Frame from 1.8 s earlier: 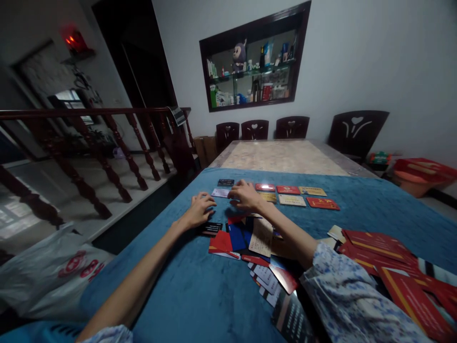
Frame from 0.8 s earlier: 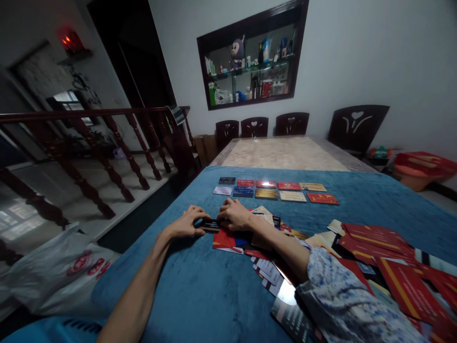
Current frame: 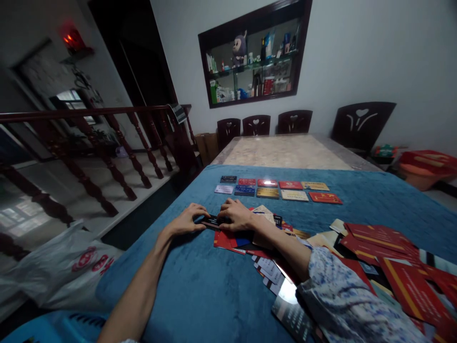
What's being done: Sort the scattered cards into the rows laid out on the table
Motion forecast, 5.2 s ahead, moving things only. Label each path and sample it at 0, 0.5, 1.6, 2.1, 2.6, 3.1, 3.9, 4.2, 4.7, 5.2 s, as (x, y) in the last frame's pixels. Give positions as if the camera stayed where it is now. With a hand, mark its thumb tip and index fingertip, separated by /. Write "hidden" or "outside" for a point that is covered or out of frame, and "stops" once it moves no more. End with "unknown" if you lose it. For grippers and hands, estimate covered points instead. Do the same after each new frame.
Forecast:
black card with white print: (211, 222) (210, 221) (212, 209) (213, 209) (214, 209) (215, 208) (220, 196) (223, 190) (228, 180) (230, 179)
left hand: (204, 227)/(211, 219) (205, 218)/(206, 217) (204, 210)/(209, 203) (206, 215)/(210, 205) (206, 217)/(211, 204) (208, 216)/(212, 201) (211, 203)/(217, 194) (214, 196)/(220, 188) (219, 186)/(224, 180) (222, 182)/(226, 178)
right hand: (219, 229)/(218, 222) (217, 227)/(216, 220) (226, 213)/(219, 204) (228, 213)/(220, 204) (226, 215)/(220, 205) (225, 215)/(222, 203) (228, 204)/(229, 194) (230, 197)/(231, 189) (234, 187)/(234, 181) (235, 183)/(236, 178)

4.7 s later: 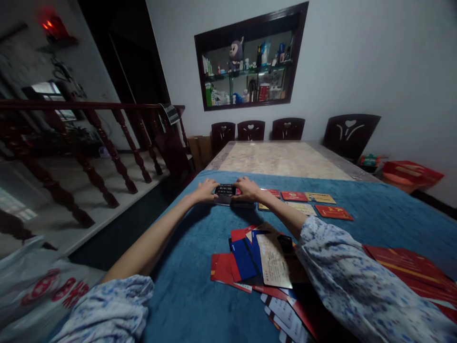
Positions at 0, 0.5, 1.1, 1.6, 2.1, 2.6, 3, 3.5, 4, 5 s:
cream card with dark text: (273, 260) (273, 260) (273, 260) (273, 260) (273, 260) (273, 260) (273, 260) (273, 260) (273, 260) (265, 253)
left hand: (215, 197)/(221, 188) (219, 191)/(223, 187) (217, 192)/(221, 189) (216, 192)/(222, 189) (215, 192)/(221, 189) (215, 191)/(223, 184) (214, 189)/(222, 180) (222, 199)/(230, 193) (234, 217)/(244, 213) (250, 252)/(266, 249)
right hand: (232, 198)/(232, 190) (233, 193)/(234, 187) (232, 192)/(233, 188) (232, 194)/(232, 188) (231, 195)/(233, 189) (232, 192)/(233, 187) (235, 190)/(233, 184) (241, 194)/(240, 195) (252, 209)/(249, 210) (265, 232)/(259, 231)

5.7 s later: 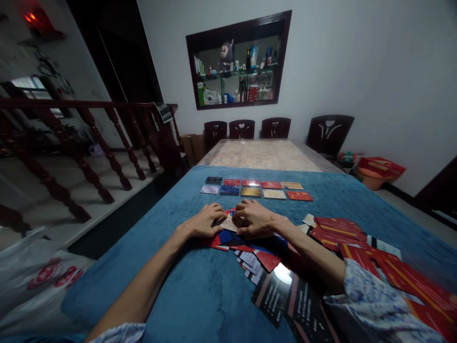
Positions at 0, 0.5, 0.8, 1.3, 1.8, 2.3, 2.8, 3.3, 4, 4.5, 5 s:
cream card with dark text: (230, 223) (228, 222) (227, 221) (228, 214) (227, 210) (230, 208) (230, 207) (229, 208) (242, 206) (261, 201) (273, 195)
left hand: (222, 229)/(228, 223) (219, 227)/(226, 225) (217, 221)/(223, 222) (216, 218)/(224, 214) (218, 218)/(228, 205) (219, 214)/(228, 201) (220, 217)/(223, 200) (220, 217)/(225, 204) (231, 213)/(236, 203) (250, 209)/(253, 200) (263, 203)/(264, 196)
right hand: (238, 233)/(236, 225) (240, 228)/(238, 226) (240, 219)/(239, 223) (242, 214)/(232, 209) (242, 212)/(232, 203) (242, 214)/(232, 201) (240, 211)/(237, 203) (240, 217)/(239, 206) (251, 215)/(252, 207) (271, 210)/(272, 204) (283, 204)/(282, 199)

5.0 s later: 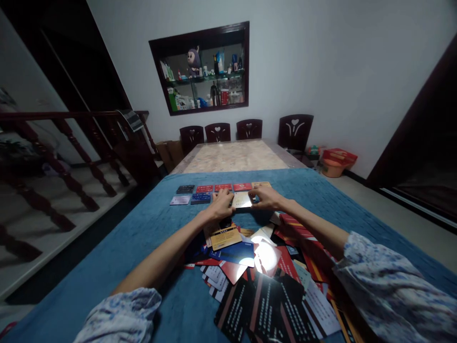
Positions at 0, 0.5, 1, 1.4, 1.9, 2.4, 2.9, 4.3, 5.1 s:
gold card with black stripe: (226, 238) (226, 238) (226, 238) (226, 238) (226, 238) (226, 238) (226, 238) (222, 230) (220, 226)
left hand: (234, 209)/(235, 201) (237, 201)/(238, 197) (238, 202)/(239, 200) (237, 203)/(237, 201) (238, 203)/(239, 197) (229, 202)/(234, 196) (212, 222)/(217, 217) (210, 235)/(214, 240) (206, 228)/(211, 233)
right hand: (253, 207)/(252, 202) (256, 199)/(254, 196) (254, 197)/(254, 196) (254, 198)/(252, 197) (254, 199)/(252, 198) (252, 198)/(250, 194) (246, 212)/(241, 210) (230, 229)/(233, 233) (236, 228)/(236, 229)

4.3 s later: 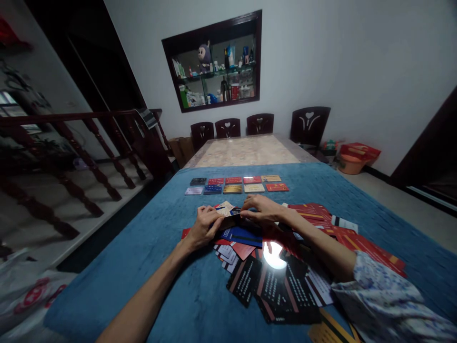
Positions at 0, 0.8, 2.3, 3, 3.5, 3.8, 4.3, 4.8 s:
gold card with black stripe: (232, 217) (230, 214) (227, 213) (226, 212) (228, 212) (228, 213) (229, 213) (236, 208)
left hand: (222, 219)/(226, 224) (218, 213)/(222, 219) (224, 216)/(228, 209) (216, 220)/(222, 208) (217, 219)/(222, 206) (221, 222)/(222, 206) (222, 222)/(223, 207) (229, 218)/(231, 208)
right hand: (240, 215)/(243, 219) (245, 215)/(245, 216) (229, 211)/(231, 210) (238, 212)/(230, 205) (240, 217)/(230, 203) (238, 219)/(230, 203) (238, 220)/(235, 205) (248, 215)/(245, 205)

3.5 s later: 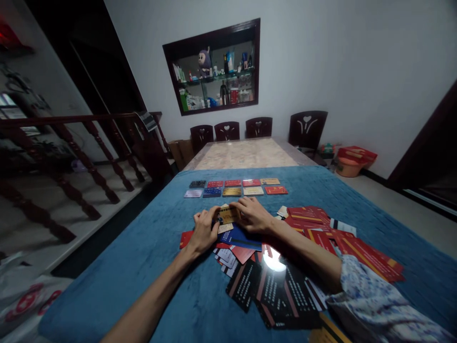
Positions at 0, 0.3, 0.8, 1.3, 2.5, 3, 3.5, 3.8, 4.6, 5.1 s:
gold card with black stripe: (227, 215) (228, 216) (229, 215) (237, 210) (268, 180) (273, 175) stops
left hand: (216, 223)/(221, 209) (220, 225)/(221, 209) (221, 225)/(223, 210) (228, 221)/(230, 211) (259, 191)/(257, 187) (264, 184)/(263, 181) (263, 183)/(264, 181) (262, 184)/(262, 183) (263, 184)/(262, 182) (271, 184)/(273, 180)
right hand: (239, 220)/(229, 206) (237, 223)/(230, 206) (238, 223)/(234, 208) (247, 218)/(245, 208) (274, 190)/(276, 187) (279, 183)/(279, 180) (279, 183)/(278, 181) (279, 184)/(277, 182) (279, 183)/(276, 182) (289, 182)/(281, 181)

